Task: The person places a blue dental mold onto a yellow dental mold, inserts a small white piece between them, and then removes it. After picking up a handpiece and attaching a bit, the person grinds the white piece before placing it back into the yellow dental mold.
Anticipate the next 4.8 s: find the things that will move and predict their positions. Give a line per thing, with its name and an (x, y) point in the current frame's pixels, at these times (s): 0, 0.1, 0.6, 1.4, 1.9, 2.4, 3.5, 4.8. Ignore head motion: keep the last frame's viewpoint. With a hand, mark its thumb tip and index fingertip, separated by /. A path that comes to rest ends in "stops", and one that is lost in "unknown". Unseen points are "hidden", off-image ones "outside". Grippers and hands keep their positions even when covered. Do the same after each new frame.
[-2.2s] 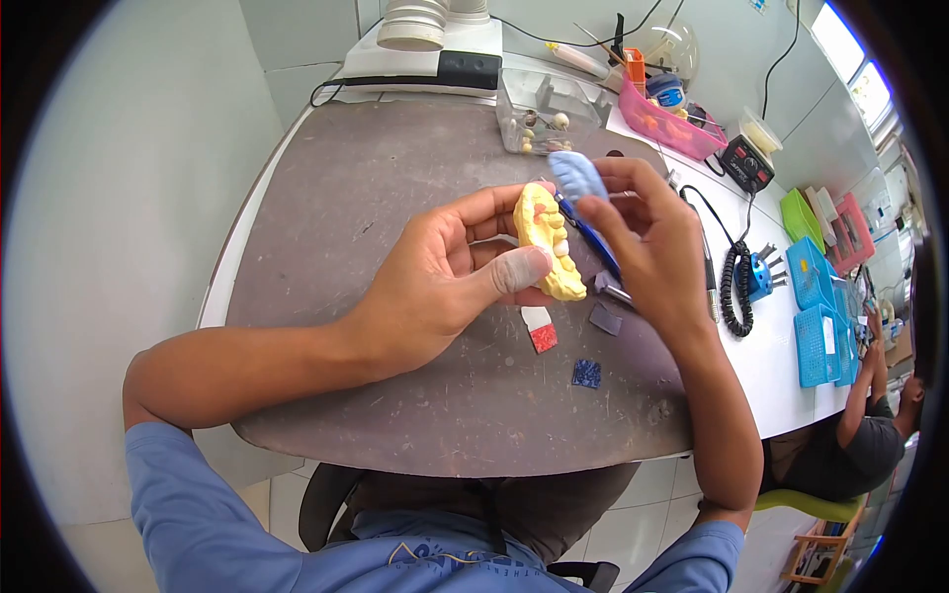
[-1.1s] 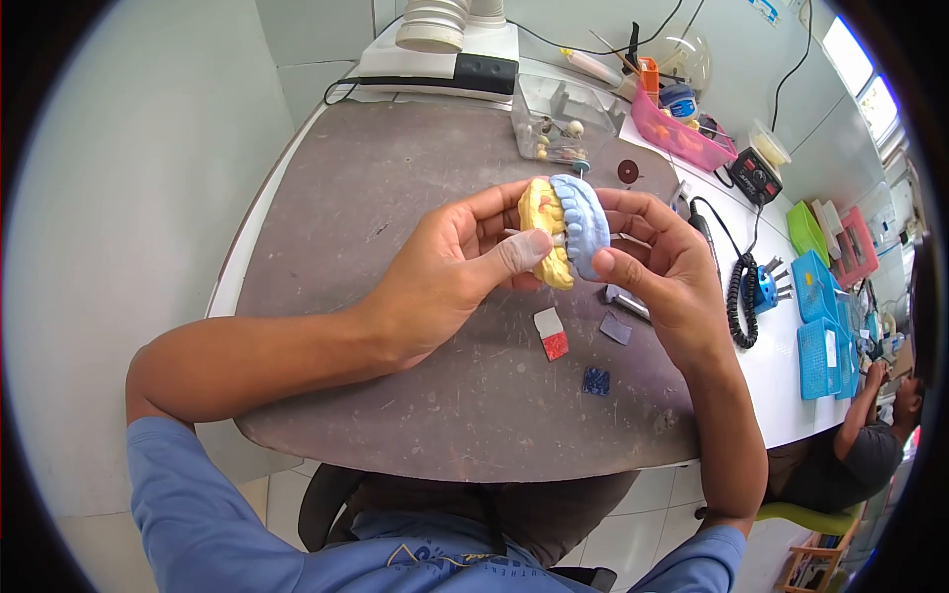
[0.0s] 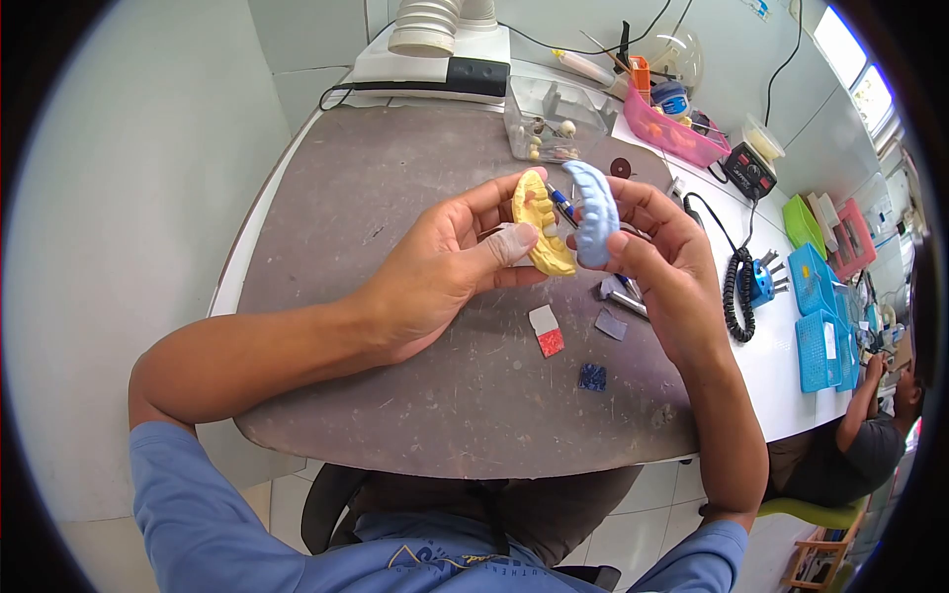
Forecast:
yellow dental mold: (537, 221) (537, 221) (539, 227) (546, 236) (543, 230) (539, 224) (528, 254) (524, 280)
blue dental mold: (593, 213) (603, 224) (607, 234) (596, 222) (582, 226) (580, 221) (547, 226) (526, 252)
left hand: (543, 218)/(551, 180) (543, 218)/(551, 182) (542, 216)/(553, 185) (545, 227)/(556, 193) (545, 228)/(550, 185) (541, 230)/(552, 188) (532, 269)/(523, 216) (503, 257)/(539, 220)
right hand: (611, 228)/(596, 185) (622, 236)/(597, 189) (631, 256)/(598, 201) (618, 238)/(602, 196) (594, 247)/(590, 201) (584, 242)/(587, 183) (568, 248)/(564, 205) (596, 298)/(573, 277)

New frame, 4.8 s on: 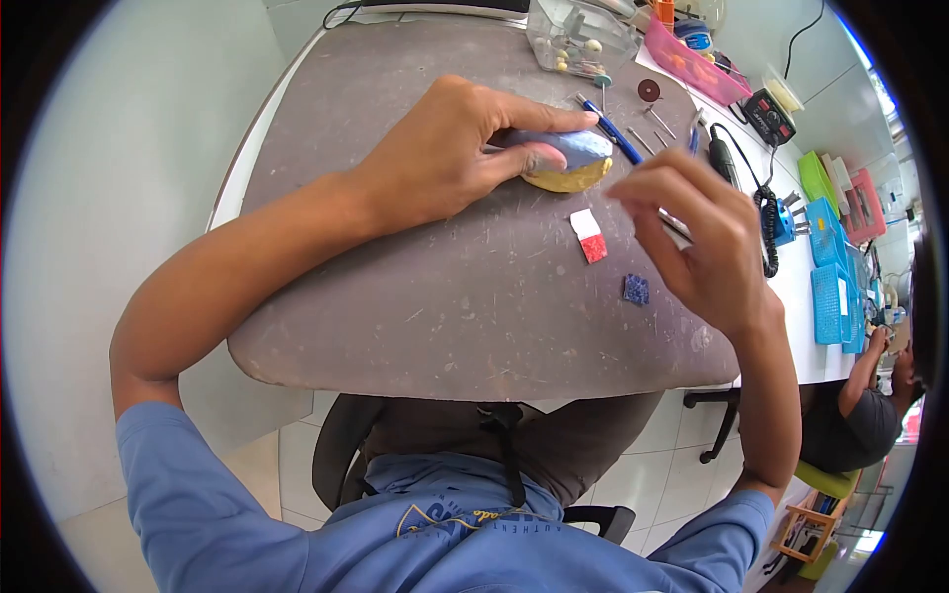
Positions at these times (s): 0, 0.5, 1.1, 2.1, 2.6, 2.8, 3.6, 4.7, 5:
yellow dental mold: (568, 178) (567, 179) (559, 178) (567, 186) (560, 180) (566, 179) (563, 180) (548, 175) (551, 177)
red and blue articulating paper with white tab: (589, 236) (597, 224) (588, 198) (600, 201) (598, 194) (628, 200) (597, 199) (584, 182) (588, 178)
left hand: (546, 152)/(584, 117) (546, 153)/(595, 122) (556, 149)/(589, 119) (555, 157)/(603, 125) (560, 145)/(589, 120) (562, 145)/(592, 119) (561, 143)/(595, 120) (561, 125)/(586, 108) (561, 125)/(586, 110)
right hand: (647, 200)/(628, 172) (627, 229)/(625, 212) (609, 201)/(610, 200) (618, 192)/(613, 203) (619, 191)/(614, 200) (643, 185)/(633, 200) (616, 202)/(614, 196) (605, 177)/(601, 178) (609, 169)/(605, 170)

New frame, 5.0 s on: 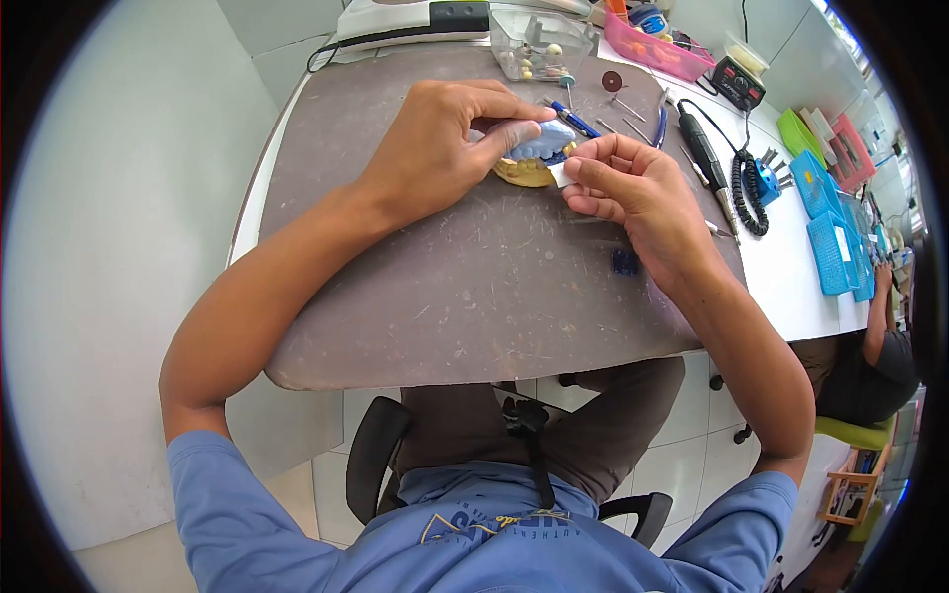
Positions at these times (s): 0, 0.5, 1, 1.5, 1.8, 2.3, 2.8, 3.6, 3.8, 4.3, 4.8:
yellow dental mold: (525, 173) (526, 174) (530, 175) (524, 175) (530, 166) (527, 138) stops
blue dental mold: (544, 139) (543, 141) (539, 142) (527, 144) (542, 136) (549, 119) (558, 121) stops
left hand: (525, 127)/(545, 109) (528, 132)/(547, 111) (532, 146)/(549, 113) (518, 176)/(529, 106) (521, 170)/(526, 112) (527, 140)/(525, 126) (534, 133)/(536, 111) (529, 137)/(536, 117) stops
right hand: (574, 157)/(573, 159) (573, 153)/(571, 159) (589, 136)/(594, 126) (566, 143)/(564, 122) (577, 144)/(571, 115) (567, 140)/(559, 113) (563, 140)/(557, 106) stops

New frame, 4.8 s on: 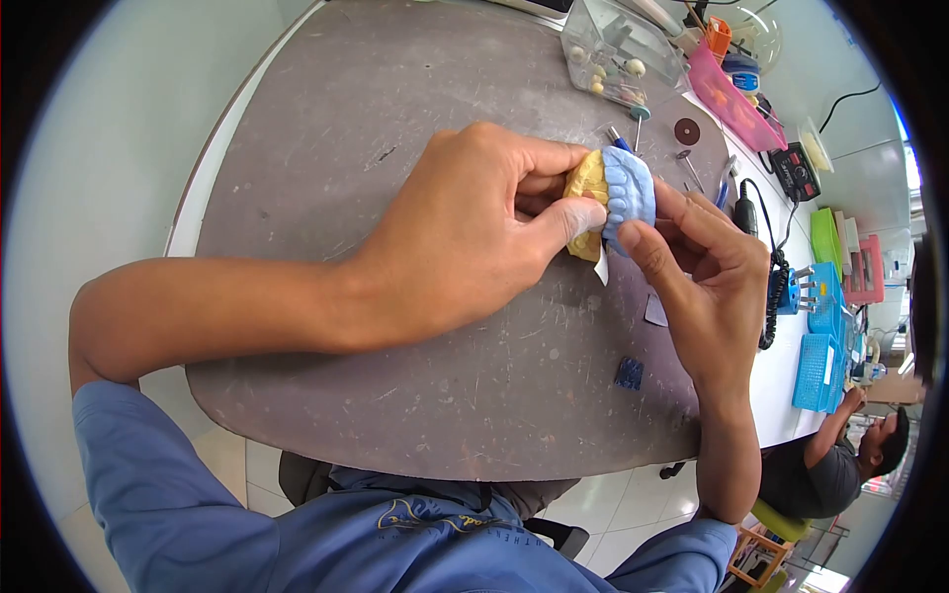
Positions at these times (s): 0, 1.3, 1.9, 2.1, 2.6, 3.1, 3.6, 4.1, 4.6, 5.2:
yellow dental mold: (586, 196) (588, 194) (589, 195) (577, 198) (556, 231) (559, 232) (562, 230) (553, 222) stops
blue dental mold: (629, 194) (630, 192) (627, 193) (680, 180) (631, 216) stops
small white dental crown: hidden hidden hidden hidden (561, 226) (562, 226) (564, 220) (559, 215) (606, 185) (664, 430)
black and silver rotary handpiece: (744, 218) (744, 218) (744, 218) (744, 218) (744, 218) (744, 218) (744, 218) (744, 218) (747, 245) (775, 256)
left hand: (591, 212)/(599, 166) (593, 208)/(607, 166) (599, 208)/(608, 169) (576, 210)/(585, 172) (517, 215)/(539, 197) (528, 223)/(551, 204) (538, 224)/(553, 209) (552, 224)/(557, 206) (597, 202)/(623, 183) (663, 438)/(669, 415)
right hand: (627, 224)/(638, 172) (626, 224)/(639, 178) (630, 223)/(643, 171) (676, 208)/(693, 157) (640, 241)/(662, 188) (588, 262)/(612, 225) (593, 257)/(615, 222) (599, 257)/(620, 235) (775, 250)/(784, 268) (796, 298)/(773, 324)

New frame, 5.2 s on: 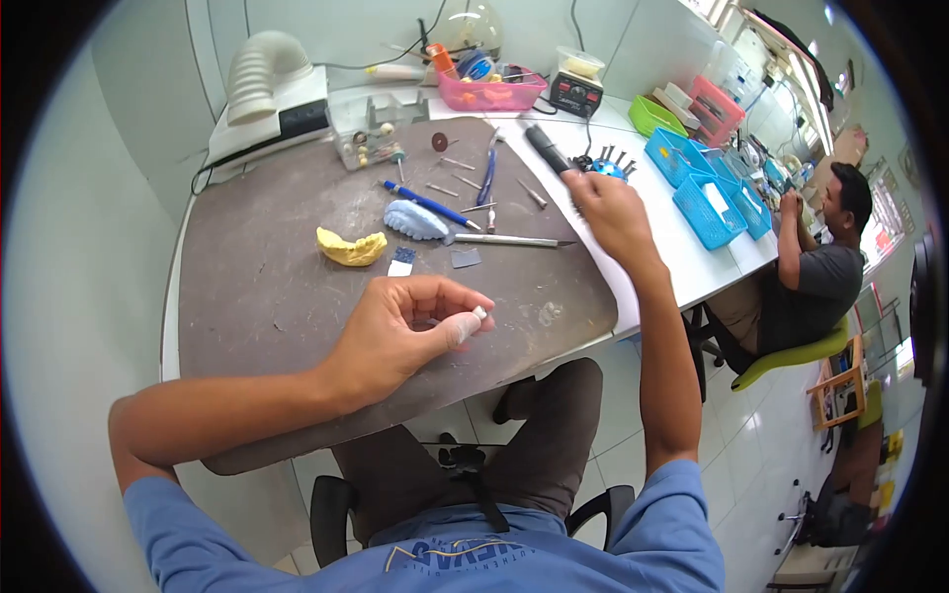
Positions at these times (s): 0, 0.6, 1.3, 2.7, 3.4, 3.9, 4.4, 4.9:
small white dental crown: (480, 313) (454, 295) stops
black and silver rotary handpiece: (559, 162) (589, 319) (510, 357) stops
left hand: (475, 315)/(483, 303) (445, 297)/(460, 284) (440, 295)/(446, 282) (443, 298)/(448, 287) (444, 306)/(445, 285) stops
right hand: (570, 170)/(584, 203) (560, 279)/(522, 250) (460, 321)/(499, 297) stops

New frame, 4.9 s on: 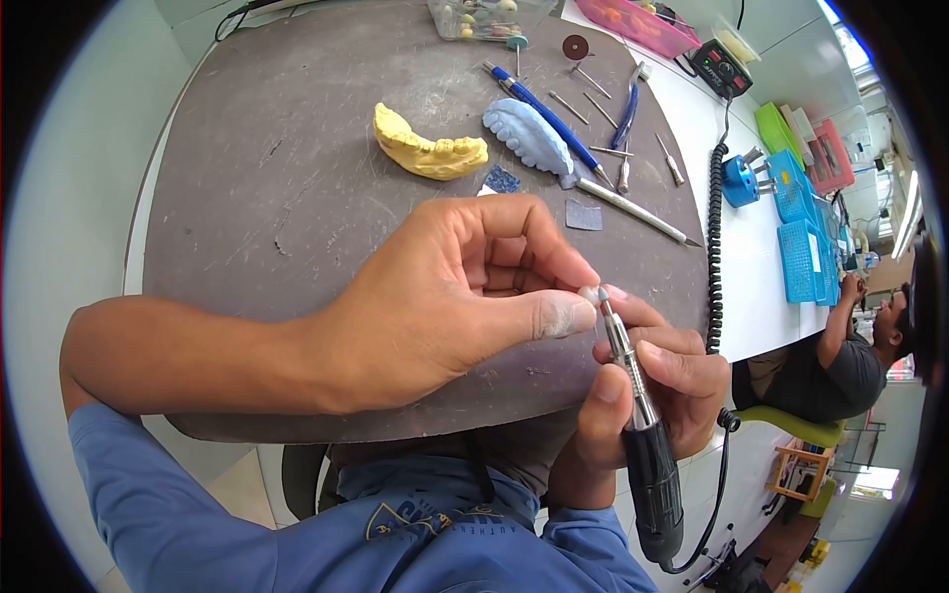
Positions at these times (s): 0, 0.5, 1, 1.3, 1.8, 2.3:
left hand: (578, 315)/(576, 282) (579, 315)/(577, 282) (583, 310)/(585, 280) (584, 304)/(589, 274) (581, 301)/(588, 276) (579, 281)/(595, 267)

